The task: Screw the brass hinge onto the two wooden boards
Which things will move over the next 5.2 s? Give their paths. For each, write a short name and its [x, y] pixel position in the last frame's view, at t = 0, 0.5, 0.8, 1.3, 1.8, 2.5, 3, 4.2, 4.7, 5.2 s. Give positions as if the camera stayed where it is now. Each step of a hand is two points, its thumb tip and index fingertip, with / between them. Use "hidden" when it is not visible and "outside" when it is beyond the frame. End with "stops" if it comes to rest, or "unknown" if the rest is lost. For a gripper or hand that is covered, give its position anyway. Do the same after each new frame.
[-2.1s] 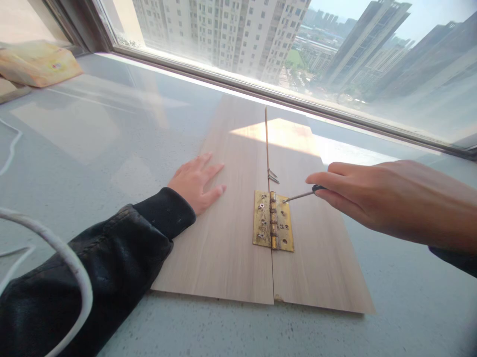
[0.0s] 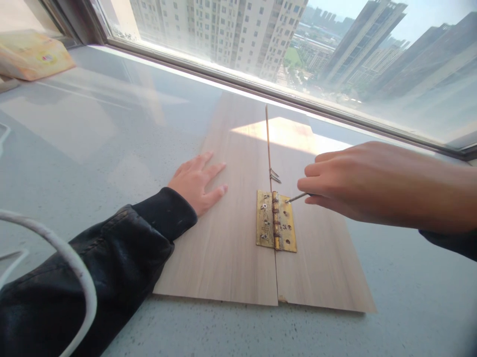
black-handled screwdriver: [302, 195] [316, 188] [296, 198] [316, 196] [309, 197] [292, 200] [308, 195] [316, 182] [314, 188] [314, 180]
right hand: [317, 194]/[331, 201] [296, 192]/[320, 199] [333, 191]/[332, 206] [303, 202]/[319, 205] [309, 196]/[327, 205] [317, 197]/[321, 209] [306, 196]/[318, 204] [303, 183]/[307, 187] [316, 191]/[311, 188] [300, 187]/[322, 182]

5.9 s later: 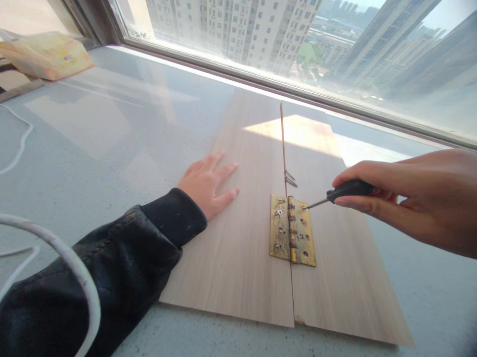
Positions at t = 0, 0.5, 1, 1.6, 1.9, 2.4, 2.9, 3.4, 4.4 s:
black-handled screwdriver: [339, 192] [349, 182] [358, 173] [349, 188] [318, 192] [321, 189] [323, 193] [382, 232] [339, 233]
small metal screw: [291, 182] [291, 182] [291, 182] [291, 182] [291, 182] [296, 186] [300, 184] [346, 218] [311, 221]

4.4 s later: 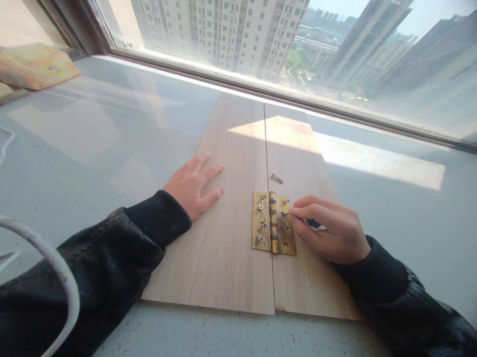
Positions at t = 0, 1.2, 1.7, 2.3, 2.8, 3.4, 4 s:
right hand: [294, 217]/[295, 220] [293, 218]/[293, 217] [290, 217]/[286, 203] [291, 216]/[290, 216] [291, 216]/[284, 206] [290, 215]/[290, 216] [289, 216]/[288, 215]

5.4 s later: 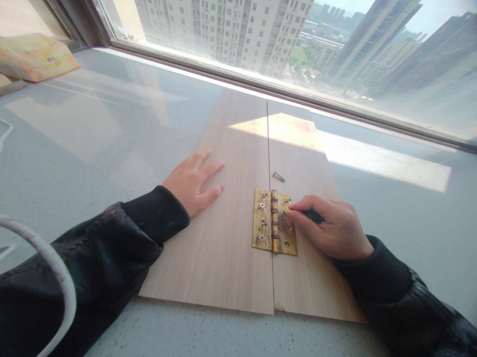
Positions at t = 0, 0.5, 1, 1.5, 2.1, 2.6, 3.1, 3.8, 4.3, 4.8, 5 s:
black-handled screwdriver: [314, 215] [314, 215] [386, 196] [340, 193] [326, 198] [324, 197] [317, 199] [318, 198] [314, 201] [314, 209] [320, 210]
right hand: [290, 213]/[293, 214] [290, 212]/[289, 212] [386, 173]/[377, 176] [358, 165]/[355, 184] [338, 198]/[326, 192] [314, 199]/[314, 179] [316, 201]/[318, 185] [324, 202]/[323, 170] [314, 206]/[311, 188] [312, 214]/[332, 207] [305, 203]/[351, 221]

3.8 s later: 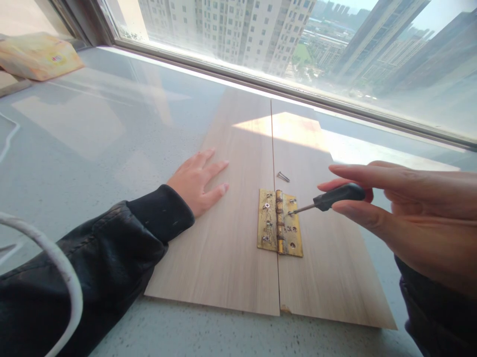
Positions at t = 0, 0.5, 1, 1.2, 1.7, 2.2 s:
black-handled screwdriver: [328, 199] [324, 202] [323, 210] [330, 211] [320, 206] [328, 208]
right hand: [333, 203]/[334, 170] [323, 207]/[321, 189] [321, 215]/[342, 208] [314, 204]/[363, 223] [329, 211]/[309, 195] [322, 207]/[362, 215]

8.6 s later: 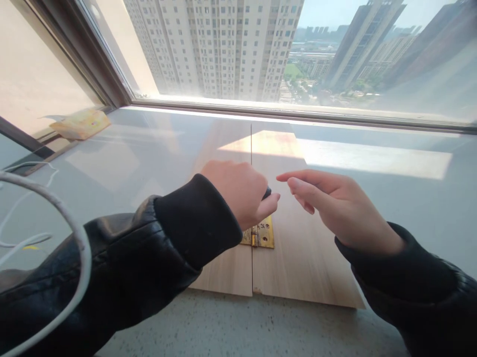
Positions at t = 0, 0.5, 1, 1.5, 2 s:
black-handled screwdriver: [267, 194] [258, 192] [251, 198] [252, 203] [261, 197]
left hand: [283, 194]/[244, 202] [276, 191]/[239, 198] [266, 196]/[235, 205] [264, 207]/[232, 205] [271, 195]/[244, 207]
right hand: [288, 181]/[277, 185] [312, 193]/[307, 200] [313, 192]/[308, 202] [317, 191]/[312, 199] [319, 192]/[312, 199]

